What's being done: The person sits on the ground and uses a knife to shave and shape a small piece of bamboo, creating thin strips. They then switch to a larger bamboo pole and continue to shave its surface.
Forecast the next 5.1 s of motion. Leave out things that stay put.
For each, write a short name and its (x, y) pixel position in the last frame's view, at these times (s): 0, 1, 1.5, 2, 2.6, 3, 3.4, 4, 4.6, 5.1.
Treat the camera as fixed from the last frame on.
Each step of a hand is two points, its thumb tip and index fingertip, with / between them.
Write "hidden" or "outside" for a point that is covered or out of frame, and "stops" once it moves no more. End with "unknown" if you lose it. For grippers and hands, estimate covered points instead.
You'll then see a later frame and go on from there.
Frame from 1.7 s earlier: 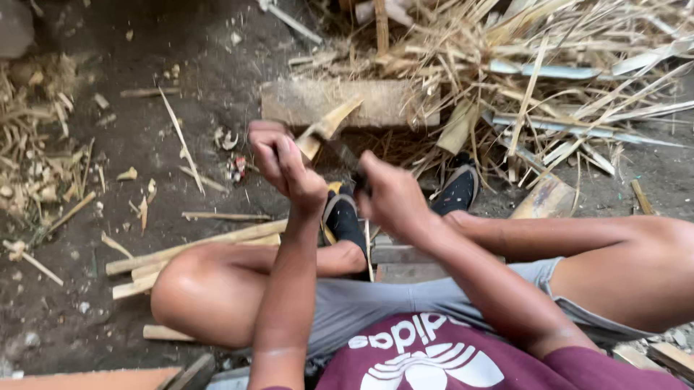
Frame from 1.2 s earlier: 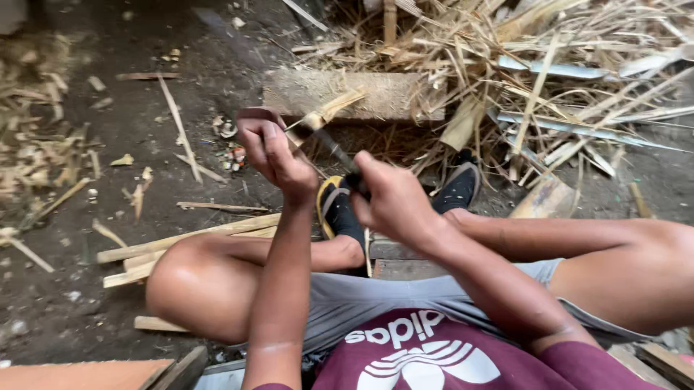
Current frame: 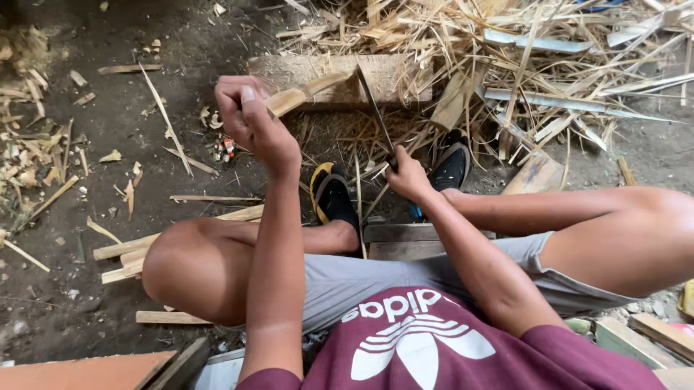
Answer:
long knife with blue-tipped handle: (383, 128) (343, 119) (359, 116) (315, 120) (381, 112) (374, 107) (375, 106) (374, 113) (378, 116) (394, 111)
flat bamboo slat: (293, 97) (298, 102) (296, 98) (289, 103) (291, 99) (277, 92) (267, 93) (317, 106) (311, 154) (318, 111)
left hand: (247, 94)/(256, 105) (241, 107)/(243, 116) (229, 95)/(234, 107) (237, 109)/(245, 113) (216, 103)/(224, 111) (195, 93)/(205, 102) (184, 97)/(193, 105) (217, 89)/(253, 89) (321, 125)/(330, 135) (322, 98)/(321, 100)
right hand: (390, 163)/(397, 149) (358, 167)/(367, 150) (380, 149)/(383, 140) (357, 167)/(363, 152) (385, 148)/(391, 129) (382, 143)/(387, 130) (383, 144)/(390, 132) (392, 150)/(397, 140) (395, 152)/(398, 141) (402, 151)/(411, 140)

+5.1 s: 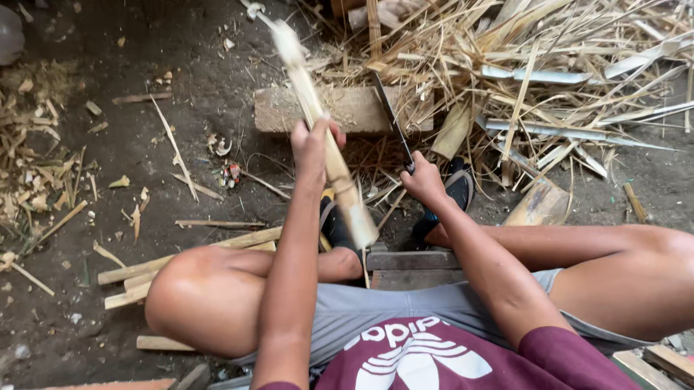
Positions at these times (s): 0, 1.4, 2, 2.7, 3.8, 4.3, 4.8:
long knife with blue-tipped handle: (397, 130) (345, 125) (323, 138) (337, 136) (365, 134) (372, 142) (352, 141)
flat bamboo slat: (322, 132) (279, 131) (276, 131) (272, 125) (267, 124) (270, 123) (299, 137)
left hand: (326, 120)/(326, 121) (220, 126)/(238, 141) (227, 121)/(245, 138) (221, 110)/(239, 129) (202, 112)/(218, 130) (186, 106)/(223, 107) (255, 118)/(269, 140)
right hand: (405, 169)/(414, 158) (359, 175)/(367, 165) (348, 173)/(355, 165) (354, 173)/(357, 162) (370, 176)/(379, 165) (387, 181)/(394, 169) (365, 174)/(373, 160)

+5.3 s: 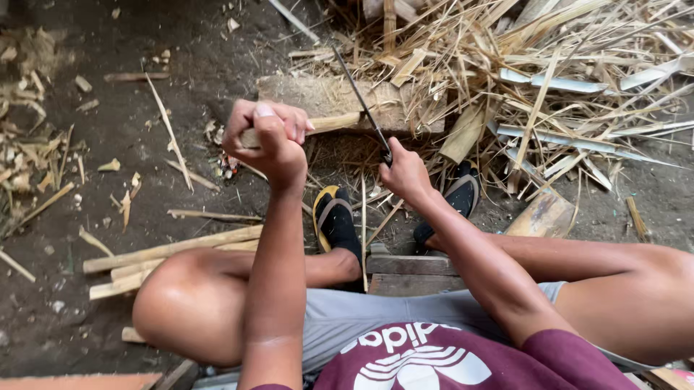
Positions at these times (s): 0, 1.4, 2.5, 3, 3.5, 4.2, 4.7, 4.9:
long knife with blue-tipped handle: (370, 117) (370, 132) (365, 135) (369, 132) (360, 121) (351, 115) (362, 119) (322, 113)
flat bamboo slat: (306, 127) (287, 124) (278, 119) (284, 118) (307, 98) (288, 106) (278, 103) (287, 98)
left hand: (260, 105)/(271, 128) (230, 103)/(243, 122) (216, 101)/(235, 121) (221, 85)/(257, 110) (297, 94)/(292, 93) (255, 91)/(256, 97) (242, 90)/(250, 93) (268, 95)/(265, 95)
right hand: (374, 172)/(382, 158) (385, 169)/(386, 160) (378, 169)/(383, 157) (376, 177)/(381, 164) (375, 191)/(383, 182) (359, 159)/(371, 145) (373, 163)/(379, 151) (353, 171)/(357, 157)

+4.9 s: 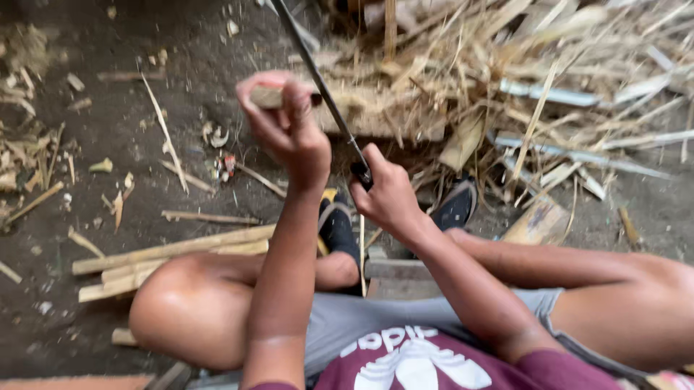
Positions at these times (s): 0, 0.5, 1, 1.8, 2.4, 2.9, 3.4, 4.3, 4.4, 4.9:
long knife with blue-tipped handle: (336, 114) (346, 127) (343, 114) (338, 121) (379, 129) (386, 146) (416, 130) (402, 97) stops
flat bamboo slat: (306, 97) (305, 98) (308, 98) (295, 98) (294, 104) (269, 99) (213, 80) (206, 87) (169, 103) (182, 270)
left hand: (288, 94)/(284, 94) (277, 88)/(274, 87) (285, 86)/(278, 88) (263, 90)/(257, 92) (266, 85)/(265, 88) (293, 73)/(271, 71) (236, 69)/(228, 68) (233, 77)/(234, 88) (189, 92)/(190, 99) (206, 272)/(199, 288)
right hand: (364, 173)/(369, 159) (365, 163)/(373, 155) (363, 170)/(373, 157) (368, 171)/(373, 160) (388, 177)/(392, 161) (389, 179)/(394, 169) (411, 166)/(412, 156) (258, 142)/(269, 137) (213, 154)/(220, 142) (254, 261)/(250, 245)

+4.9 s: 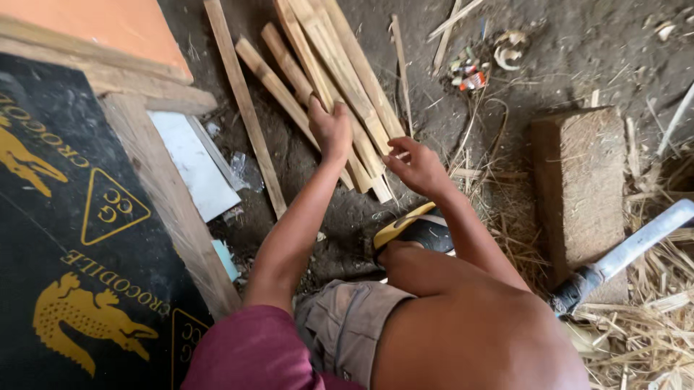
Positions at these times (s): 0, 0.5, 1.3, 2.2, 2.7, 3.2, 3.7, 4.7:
flat bamboo slat: (340, 70) (347, 56) hidden hidden hidden hidden hidden hidden
bundle of bamboo slats: (323, 87) (321, 78) (339, 120) (309, 162) (317, 149) stops
tapered wooden club: (579, 341) (579, 341) (579, 341) (579, 341) (579, 341) (579, 341) (579, 341) outside
pile of bamboo shavings: (656, 314) (656, 314) (656, 314) (656, 314) (656, 314) (656, 314) (656, 314) outside
left hand: (343, 99)/(315, 93) (354, 110)/(307, 92) (345, 141)/(310, 148) (318, 180)/(301, 174) (362, 144)/(329, 125) (687, 290)/outside outside outside
right hand: (388, 161)/(395, 143) (366, 156)/(374, 124) (380, 165)/(385, 131) (338, 219)/(349, 195) (391, 166)/(390, 153) outside/(682, 278) outside outside

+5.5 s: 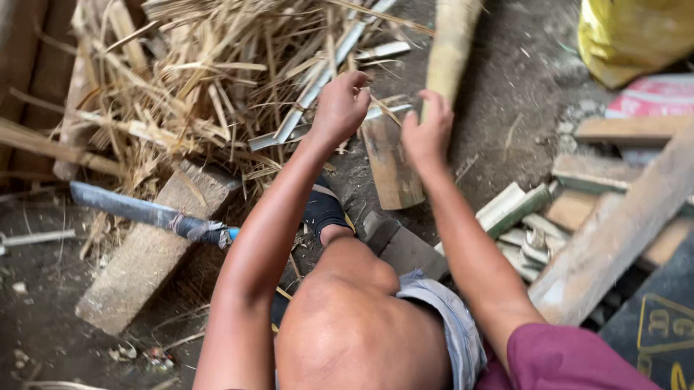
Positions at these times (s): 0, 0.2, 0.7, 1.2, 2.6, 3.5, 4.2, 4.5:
long knife with blue-tipped handle: (157, 214) (157, 214) (161, 177) (203, 110) (228, 74) (158, 150) (122, 224) (216, 202)
tapered wooden club: (450, 49) (482, 68) stops
large hollow bamboo pole: hidden hidden hidden hidden hidden outside outside (5, 344)
pile of bamboo shavings: (222, 76) (222, 76) (222, 76) (215, 73) (270, 18) stops
left hand: (367, 87)/(364, 79) (260, 89)/(259, 79) (129, 237)/(124, 236) (194, 200)/(187, 197) (204, 88)/(210, 85) outside outside outside
right hand: (410, 113)/(417, 96) (305, 163)/(303, 155) (203, 199)/(189, 184) (219, 101)/(247, 97) (221, 101)/(227, 84) (201, 176)/(174, 144) (211, 249)/(173, 228) (253, 237)/(237, 205)

